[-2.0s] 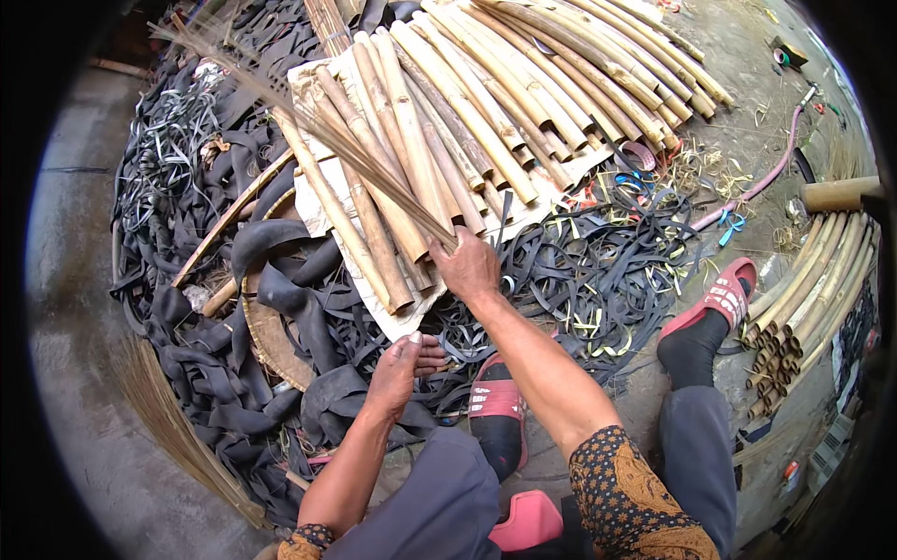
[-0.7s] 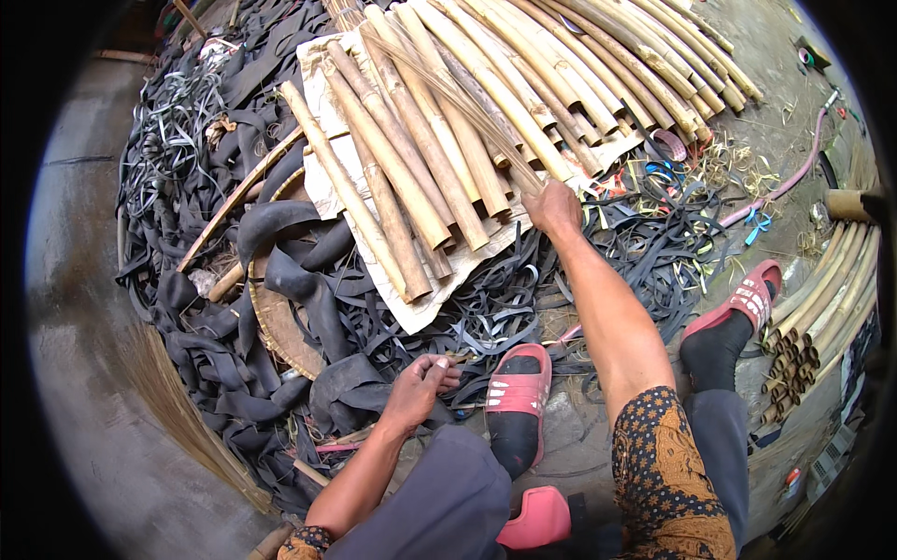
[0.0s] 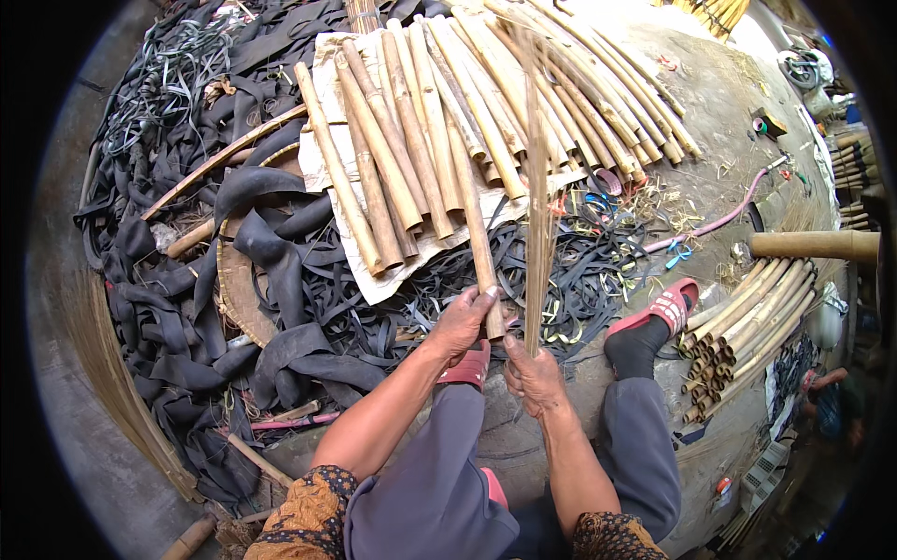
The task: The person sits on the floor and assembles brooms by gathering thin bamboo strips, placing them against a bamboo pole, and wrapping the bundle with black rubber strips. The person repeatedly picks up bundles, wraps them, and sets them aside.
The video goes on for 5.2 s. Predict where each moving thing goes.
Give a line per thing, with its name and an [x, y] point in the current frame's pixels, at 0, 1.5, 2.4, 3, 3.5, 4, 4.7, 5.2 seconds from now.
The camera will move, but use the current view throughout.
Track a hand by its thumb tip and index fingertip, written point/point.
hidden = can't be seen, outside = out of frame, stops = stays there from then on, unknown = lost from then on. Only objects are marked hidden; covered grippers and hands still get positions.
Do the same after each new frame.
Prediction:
bundle of thin bamboo strips: [537, 203] [663, 199] [276, 300] [276, 316] [464, 364] [495, 364] [501, 377] [499, 376]
bamboo pole: [474, 224] [497, 276] [532, 285] [520, 283] [596, 295] [596, 306] [598, 315] [599, 313]
left hand: [490, 284]/[498, 294] [357, 276]/[364, 261] [423, 265]/[417, 249] [416, 280]/[408, 260] [477, 382]/[457, 355] [497, 386]/[493, 375] [508, 395]/[502, 372] [500, 395]/[486, 375]
right hand: [511, 337]/[499, 347] [603, 319]/[596, 315] [443, 267]/[439, 256] [420, 286]/[419, 274] [476, 350]/[477, 345] [510, 359]/[498, 361] [514, 350]/[511, 352] [510, 349]/[508, 351]

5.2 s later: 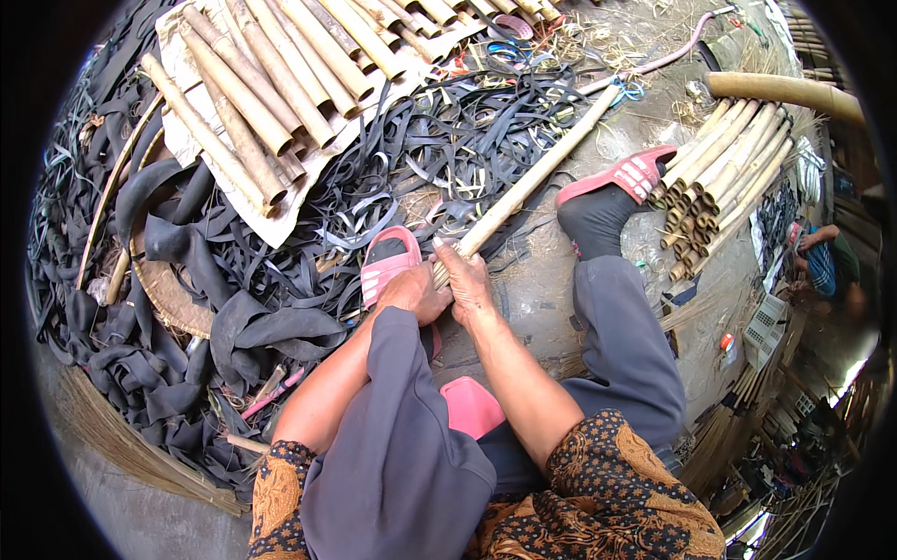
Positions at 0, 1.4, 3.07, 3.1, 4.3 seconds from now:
bundle of thin bamboo strips: [440, 274] [443, 269] [294, 410] [294, 410] [307, 378]
bamboo pole: [537, 172] [532, 178] [525, 173] stops
left hand: [448, 296]/[429, 276] [455, 295]/[445, 288] [431, 289]/[424, 280] [428, 288]/[423, 279] [420, 278]/[412, 270]
right hand: [440, 241]/[441, 243] [498, 251]/[464, 254] [441, 259]/[432, 247] [439, 257]/[429, 244] [530, 317]/[529, 318]

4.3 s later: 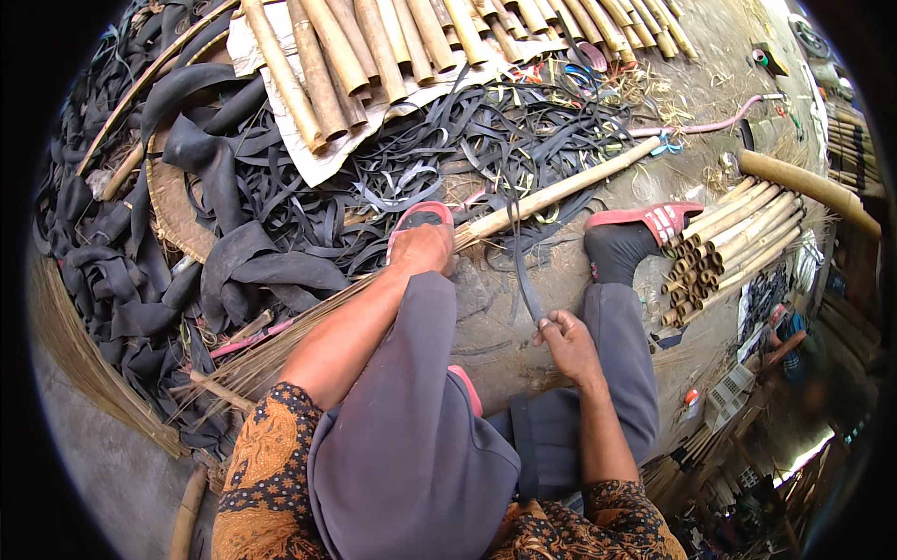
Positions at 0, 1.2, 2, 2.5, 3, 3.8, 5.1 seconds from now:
bundle of thin bamboo strips: [301, 329] [305, 333] [305, 329] [325, 398] [253, 363] stops
bamboo pole: [563, 188] [559, 192] [559, 190] [621, 212] [590, 203] [574, 197] [568, 175]
black rubber strip: [521, 266] [460, 237] [471, 264] [474, 279] [463, 247] [481, 284] [463, 274]
left hand: [444, 258]/[436, 248] [444, 224]/[433, 244] [449, 261]/[440, 245] [496, 311]/[473, 309] [472, 281]/[455, 265] [473, 260]/[454, 256] [448, 252]/[444, 246]
right hand: [541, 321]/[538, 322] [483, 262]/[473, 281] [492, 288]/[482, 308] [485, 276]/[479, 264] [462, 240]/[473, 256] [514, 305]/[499, 313] [492, 315]/[486, 333]

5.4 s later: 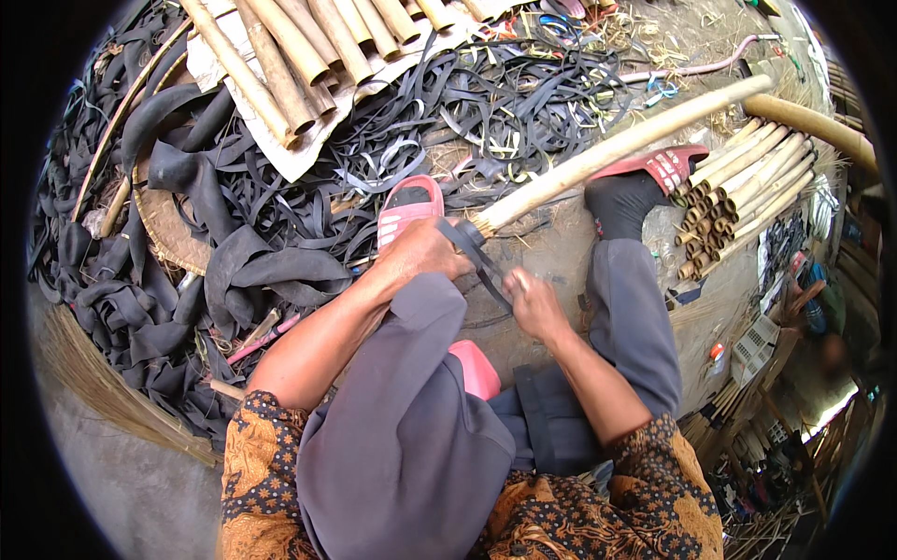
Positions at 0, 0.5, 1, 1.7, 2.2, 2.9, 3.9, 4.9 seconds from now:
bundle of thin bamboo strips: [367, 333] [259, 370] [279, 346] [279, 347] [263, 369] [256, 368] [299, 326] [250, 369]
bamboo pole: [617, 146] [579, 151] [574, 158] [566, 151] [554, 129] [576, 159] [574, 161] [612, 152]
black rubber strip: [476, 255] [466, 226] [444, 220] [475, 230] [459, 249] [462, 228] [466, 235] [471, 227]
left hand: [466, 260]/[460, 249] [474, 248]/[453, 232] [455, 251]/[442, 237] [461, 240]/[437, 218] [440, 228]/[429, 217] [478, 253]/[457, 235] [454, 247]/[434, 232] [487, 257]/[472, 242]
right hand: [508, 280]/[508, 285] [501, 222]/[503, 222] [476, 225]/[463, 239] [492, 239]/[478, 257] [505, 302]/[503, 321] [493, 227]/[491, 228] [488, 240]/[473, 255] [499, 231]/[500, 218]

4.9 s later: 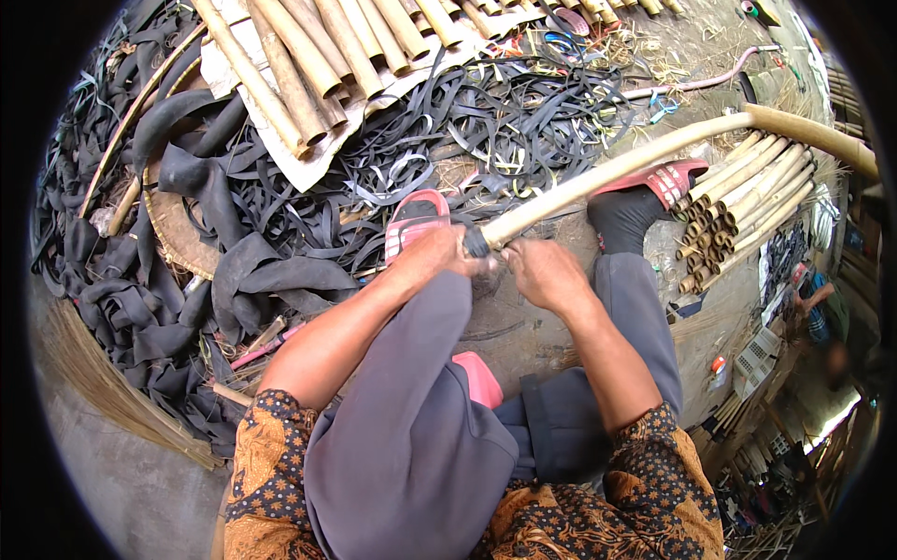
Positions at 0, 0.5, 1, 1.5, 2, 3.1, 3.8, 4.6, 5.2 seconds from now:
bundle of thin bamboo strips: [256, 372] [314, 321] [302, 322] [350, 371] [305, 319] [296, 316] [369, 314] [373, 286] [239, 435]
bamboo pole: [614, 168] [581, 174] [573, 167] [650, 217] [590, 168] [580, 174] [591, 185] [585, 162] [585, 165]
black rubber strip: [476, 241] [463, 232] [461, 236] [484, 278] [461, 225] [470, 229] [470, 245] [470, 242] [488, 240]
left hand: [492, 270]/[478, 255] [450, 250]/[445, 235] [447, 238]/[433, 223] [489, 320]/[479, 305] [453, 262]/[442, 229] [465, 238]/[442, 218] [480, 233]/[469, 266] [485, 250]/[465, 232] [496, 244]/[476, 247]
right hand: [504, 245]/[505, 232] [478, 222]/[464, 237] [475, 303]/[475, 306] [498, 257]/[501, 258] [480, 186]/[465, 217] [500, 277]/[500, 301] [479, 275]/[477, 281] [480, 220]/[487, 210] [496, 257]/[499, 255]

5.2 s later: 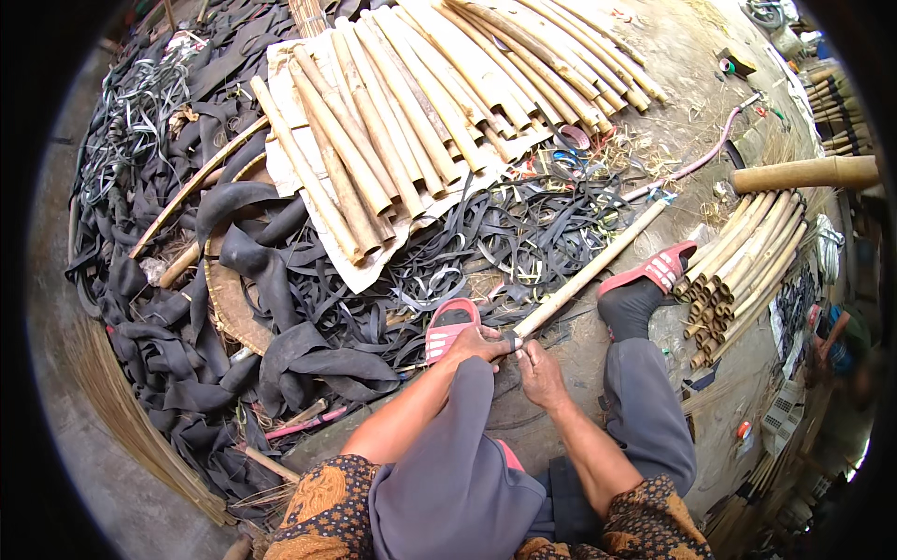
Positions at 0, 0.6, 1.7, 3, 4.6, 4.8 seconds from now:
bundle of thin bamboo strips: [273, 490] hidden [282, 387] [874, 291] hidden hidden
bamboo pole: [591, 269] [582, 261] [556, 241] [744, 320] stops
black rubber strip: [513, 340] [505, 336] hidden [842, 304] hidden hidden
bundle of thin bamboo strips: hidden [699, 401] [699, 401] [699, 401] [649, 401] [652, 402]
left hand: [520, 343]/[503, 347] [508, 340]/[492, 339] [460, 303]/[442, 284] [571, 511]/[598, 498] [541, 485]/[551, 452] [537, 479]/[543, 448]
right hand: [520, 354]/[522, 353] [512, 352]/[522, 350] [603, 347]/[614, 330] [668, 378]/[656, 387] [647, 402]/[642, 405] [649, 402]/[644, 403]

